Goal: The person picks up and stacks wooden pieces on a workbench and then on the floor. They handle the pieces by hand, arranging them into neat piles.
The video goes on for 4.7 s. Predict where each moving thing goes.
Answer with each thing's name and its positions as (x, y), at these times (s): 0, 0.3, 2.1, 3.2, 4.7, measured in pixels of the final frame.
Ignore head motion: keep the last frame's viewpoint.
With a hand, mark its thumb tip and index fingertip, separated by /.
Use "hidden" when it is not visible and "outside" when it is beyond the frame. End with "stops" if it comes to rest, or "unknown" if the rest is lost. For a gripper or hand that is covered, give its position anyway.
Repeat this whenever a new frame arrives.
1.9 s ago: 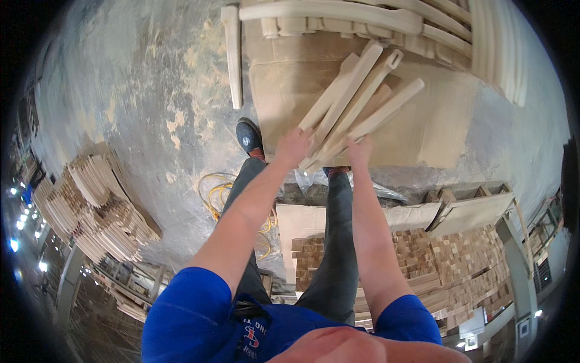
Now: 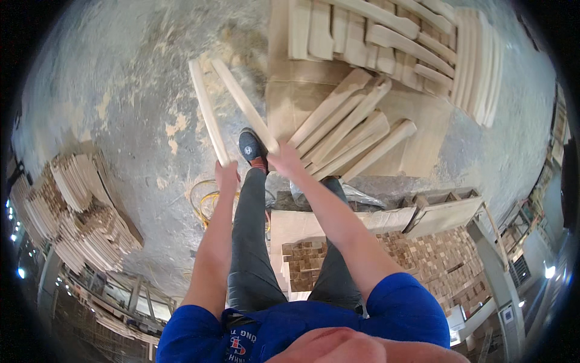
curved wooden piece: (208, 113) (331, 135) (337, 116) (337, 116) hidden
curved wooden piece: (245, 104) (357, 153) (353, 122) (353, 122) hidden
curved wooden piece: (299, 23) (299, 23) (166, 7) outside (335, 114)
curved wooden piece: (320, 25) (320, 25) outside (218, 17) (351, 122)
curved wooden piece: (367, 10) (367, 10) (367, 10) (367, 10) outside
left hand: (236, 160)/(231, 161) (304, 182)/(294, 175) (185, 48)/(183, 45) (186, 82)/(163, 61) (338, 9)/outside
right hand: (275, 159)/(280, 150) (325, 193)/(329, 190) (217, 32)/outside (200, 50)/(223, 17) (375, 80)/(385, 67)

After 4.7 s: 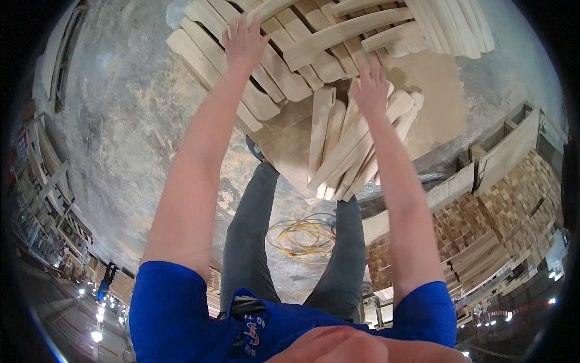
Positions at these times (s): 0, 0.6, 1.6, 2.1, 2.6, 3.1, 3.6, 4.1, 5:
curved wooden piece: (275, 5) (201, 77) (173, 189) (176, 211) (167, 205) (220, 196) (325, 132) (324, 123) hidden
curved wooden piece: (344, 32) (275, 85) (180, 168) (181, 203) (179, 210) (244, 203) (369, 153) (360, 143) hidden
bundle of four wooden pieces: hidden hidden (205, 80) (205, 80) (205, 80) (205, 80) (205, 80) (207, 80) (175, 114)
left hand: (265, 32)/(259, 14) (191, 142)/(180, 127) (199, 225)/(184, 211) (204, 245)/(186, 230) (199, 250)/(178, 233) (221, 258)/(201, 237) (309, 195)/(306, 171) (250, 105)/(228, 96) (192, 137)/(198, 129)
right hand: (358, 80)/(359, 59) (263, 103)/(259, 89) (186, 186)/(174, 154) (179, 215)/(169, 187) (175, 223)/(171, 197) (234, 222)/(252, 200) (352, 172)/(373, 162) (270, 125)/(267, 121) (205, 136)/(206, 121)

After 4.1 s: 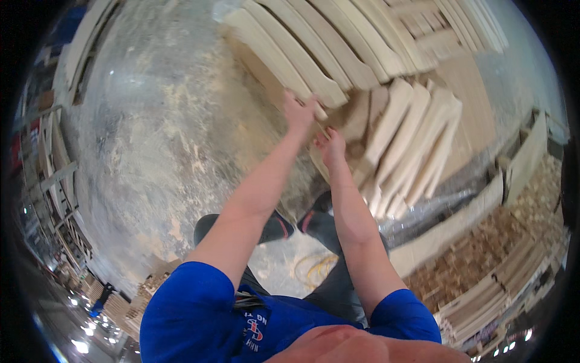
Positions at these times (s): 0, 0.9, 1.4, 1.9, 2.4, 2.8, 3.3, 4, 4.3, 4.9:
bundle of four wooden pieces: (274, 62) (227, 94) (227, 132) (239, 128) (225, 134) (226, 132) (226, 131) (226, 132) (222, 134) (227, 129)
left hand: (317, 93)/(289, 86) (241, 125)/(249, 120) (235, 152)/(250, 149) (245, 150)/(249, 149) (226, 151)/(241, 145) (219, 153)/(237, 140) (237, 155)/(233, 150) (228, 150)/(240, 138) (231, 147)/(241, 140) (235, 141)/(247, 134)
right hand: (330, 125)/(325, 123) (258, 125)/(260, 111) (254, 149)/(254, 151) (256, 144)/(260, 144) (246, 155)/(246, 147) (256, 129)/(247, 137) (249, 143)/(251, 134) (246, 148)/(249, 135) (244, 149)/(247, 138) (249, 139)/(255, 135)

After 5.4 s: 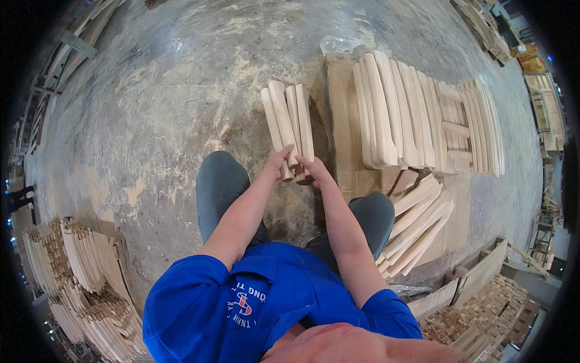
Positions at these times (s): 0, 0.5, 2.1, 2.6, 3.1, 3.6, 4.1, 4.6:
bundle of four wooden pieces: (289, 129) (279, 141) (284, 147) (286, 142) (283, 143) (281, 142) (336, 89) (432, 205)
left hand: (293, 143)/(292, 145) (279, 172)/(265, 160) (291, 176)/(286, 176) (285, 170)/(282, 168) (284, 169)/(283, 167) (284, 170)/(281, 170) (325, 159)/(319, 143) (401, 247)/(404, 235)
right hand: (296, 158)/(299, 157) (284, 175)/(284, 168) (291, 178)/(290, 178) (291, 177)/(290, 171) (288, 176)/(286, 175) (287, 176)/(287, 178) (336, 168)/(348, 140) (402, 256)/(418, 247)

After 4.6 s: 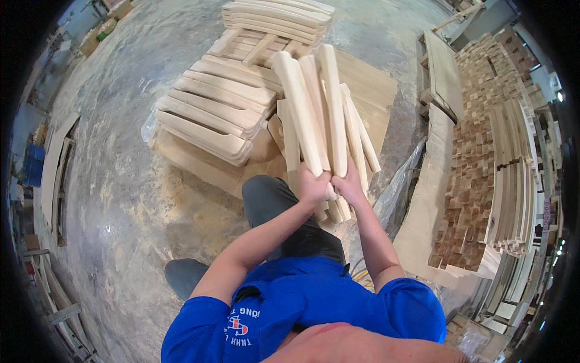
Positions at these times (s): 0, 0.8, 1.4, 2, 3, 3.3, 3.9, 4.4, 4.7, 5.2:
bundle of four wooden pieces: (315, 116) (320, 139) stops
bundle of four wooden pieces: (202, 132) (202, 132) (202, 132) (193, 131) (222, 163) (239, 172) (230, 188) (193, 223) (190, 224) (187, 230)
left hand: (334, 173)/(326, 162) (229, 168)/(228, 168) (209, 204)/(213, 205) (159, 113)/(160, 115) (177, 175)/(177, 179) (216, 202)/(213, 189) (233, 242)/(221, 232) (217, 235)/(216, 234) (218, 242)/(222, 243) (209, 235)/(214, 232)
right hand: (341, 180)/(347, 154) (308, 144)/(310, 133) (203, 136)/(204, 118) (201, 151)/(197, 124) (232, 181)/(219, 185) (234, 183)/(224, 187) (242, 202)/(229, 206) (218, 224)/(227, 220) (213, 233)/(220, 238) (215, 235)/(213, 226)

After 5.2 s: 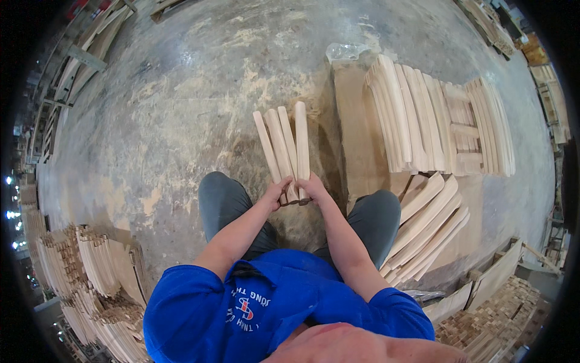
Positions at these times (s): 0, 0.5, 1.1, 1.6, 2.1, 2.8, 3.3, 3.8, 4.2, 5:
bundle of four wooden pieces: (285, 152) (278, 155) (275, 152) (279, 153) (276, 152) (277, 150) (277, 152) (279, 149) (337, 107) (426, 227)
left hand: (292, 175)/(294, 175) (279, 177)/(285, 179) (272, 171)/(283, 174) (272, 169)/(276, 173) (266, 170)/(268, 173) (276, 174)/(271, 167) (277, 175)/(275, 173) (270, 177)/(269, 176) (324, 171)/(319, 157) (411, 245)/(413, 218)
right hand: (297, 181)/(300, 171) (293, 182)/(292, 172) (287, 172)/(293, 159) (287, 184)/(288, 172) (280, 183)/(281, 174) (282, 183)/(283, 178) (282, 181)/(283, 180) (276, 182)/(279, 184) (333, 176)/(337, 167) (399, 262)/(418, 255)

